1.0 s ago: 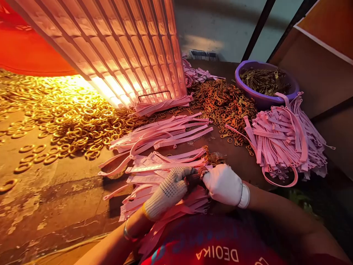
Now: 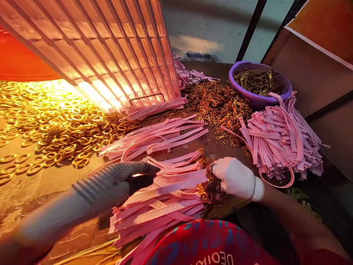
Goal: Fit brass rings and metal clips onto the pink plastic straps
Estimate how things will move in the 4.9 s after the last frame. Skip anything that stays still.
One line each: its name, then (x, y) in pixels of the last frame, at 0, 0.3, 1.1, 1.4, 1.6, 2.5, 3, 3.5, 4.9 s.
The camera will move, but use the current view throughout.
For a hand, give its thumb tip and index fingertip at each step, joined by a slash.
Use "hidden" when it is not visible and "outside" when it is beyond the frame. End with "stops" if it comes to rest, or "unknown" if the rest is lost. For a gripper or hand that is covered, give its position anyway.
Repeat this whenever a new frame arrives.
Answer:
pink plastic strap: hidden hidden hidden hidden hidden (171, 139) (170, 140) (168, 142) (170, 170)
bunch of metal clips: hidden hidden (191, 161) (198, 166) (200, 171) (213, 152) (199, 155) (192, 162) (201, 167)
left hand: (152, 178)/(155, 172) (168, 155)/(176, 162) (186, 168)/(192, 165) (188, 174)/(185, 180) (188, 173)/(183, 186) (208, 137)/(206, 136) (193, 151)/(190, 159) (185, 168)/(181, 176) (154, 175)/(157, 167)
right hand: (215, 174)/(216, 170) (221, 128)/(220, 129) (190, 175)/(176, 164) (193, 174)/(195, 179) (189, 181)/(197, 187) (216, 161)/(209, 150) (205, 164)/(200, 162) (197, 164)/(195, 166) (206, 174)/(203, 171)

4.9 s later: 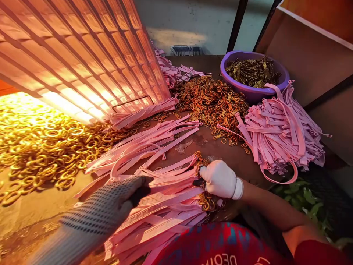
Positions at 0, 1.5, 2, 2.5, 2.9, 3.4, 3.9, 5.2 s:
pink plastic strap: hidden hidden (151, 152) (155, 149) (156, 153) (160, 155) (166, 189) hidden
bunch of metal clips: (200, 172) (196, 180) (208, 162) (208, 155) (195, 168) (196, 178) (202, 177) hidden
left hand: (146, 192)/(150, 183) (185, 188)/(184, 181) (196, 143)/(197, 142) (199, 143)/(197, 145) (189, 172)/(183, 184) (183, 194)/(184, 202) (147, 201)/(144, 201) (180, 178)/(185, 180)
right hand: (206, 180)/(203, 177) (199, 189)/(198, 194) (207, 170)/(201, 171) (214, 167)/(203, 160) (203, 173)/(200, 176) (201, 189)/(198, 186) (207, 185)/(206, 183) (184, 179)/(183, 179)

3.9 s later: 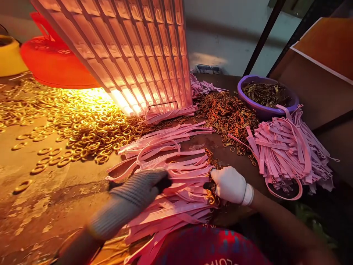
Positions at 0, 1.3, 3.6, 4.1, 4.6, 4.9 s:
pink plastic strap: (157, 144) (157, 144) (163, 148) (171, 187) (184, 213) (195, 212)
left hand: (168, 182)/(166, 181) (197, 167)/(199, 172) (156, 160)/(162, 153) (164, 167)/(171, 165) (180, 175)/(183, 179) (192, 182)/(184, 202)
right hand: (215, 183)/(214, 182) (199, 170)/(197, 171) (171, 165)/(172, 171) (193, 216)/(195, 229) (206, 200)/(193, 189) (205, 186)/(203, 193)

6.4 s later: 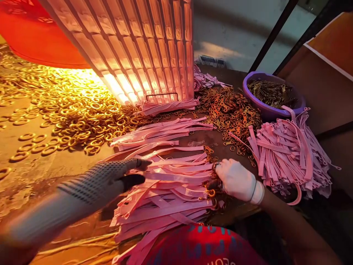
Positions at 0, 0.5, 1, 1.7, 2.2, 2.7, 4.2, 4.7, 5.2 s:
pink plastic strap: (141, 150) (141, 150) (141, 150) (141, 150) (141, 150) (130, 153) (187, 147) (185, 145) (180, 147)
brass ring: hidden (177, 161) (178, 166) (177, 177) hidden hidden hidden hidden hidden
metal clip: hidden hidden (216, 138) (189, 173) (184, 170) (193, 172) (202, 167) (201, 162) (201, 171)
left hand: (143, 180)/(140, 164) (178, 160)/(183, 153) (180, 161)/(178, 169) (178, 172)/(172, 182) (140, 177)/(144, 174) (93, 174)/(91, 169) (194, 173)/(189, 181) (194, 171)/(193, 178) (194, 181)/(196, 184)
right hand: (222, 171)/(219, 169) (230, 126)/(230, 125) (212, 134)/(211, 132) (191, 181)/(187, 178) (183, 178)/(181, 177) (195, 182)/(186, 172) (208, 166)/(206, 175) (209, 173)/(204, 170) (203, 183)/(203, 180)

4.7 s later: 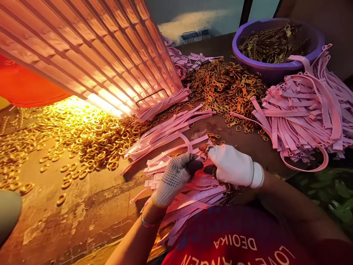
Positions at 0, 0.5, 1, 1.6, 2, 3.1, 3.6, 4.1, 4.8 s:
pink plastic strap: (185, 138) (180, 142) (184, 158) hidden hidden hidden hidden hidden hidden
brass ring: hidden hidden hidden (175, 165) hidden hidden (194, 177) (189, 173) hidden
metal clip: (205, 151) (208, 159) hidden hidden hidden hidden hidden hidden hidden
bunch of metal clips: hidden hidden hidden (231, 109) (194, 168) (200, 148) (207, 157) (206, 167) (198, 161)
left hand: (199, 162)/(200, 168) (201, 170)/(205, 173) (166, 161)/(165, 158) (178, 157)/(180, 152) (189, 165)/(193, 152) (191, 174)/(193, 157) (182, 170)/(190, 161) (186, 169)/(188, 174) (181, 162)/(187, 159)
right hand: (215, 160)/(210, 158) (212, 170)/(212, 167) unknown

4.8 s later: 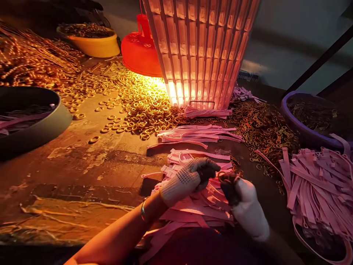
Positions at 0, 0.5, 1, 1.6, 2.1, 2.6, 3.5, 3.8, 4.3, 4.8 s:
pink plastic strap: hidden (195, 143) (189, 151) (195, 154) (195, 157) (202, 168) hidden hidden hidden hidden
bunch of metal clips: (227, 177) (230, 176) (234, 174) (229, 179) (222, 185) hidden hidden hidden hidden hidden
bunch of metal clips: hidden hidden hidden hidden hidden hidden (239, 170) (233, 184) (232, 177) (244, 173)
left hand: (212, 170)/(216, 170) (211, 146)/(208, 147) (221, 161)/(214, 172) (222, 182)/(218, 191) (217, 186)/(218, 192) unknown

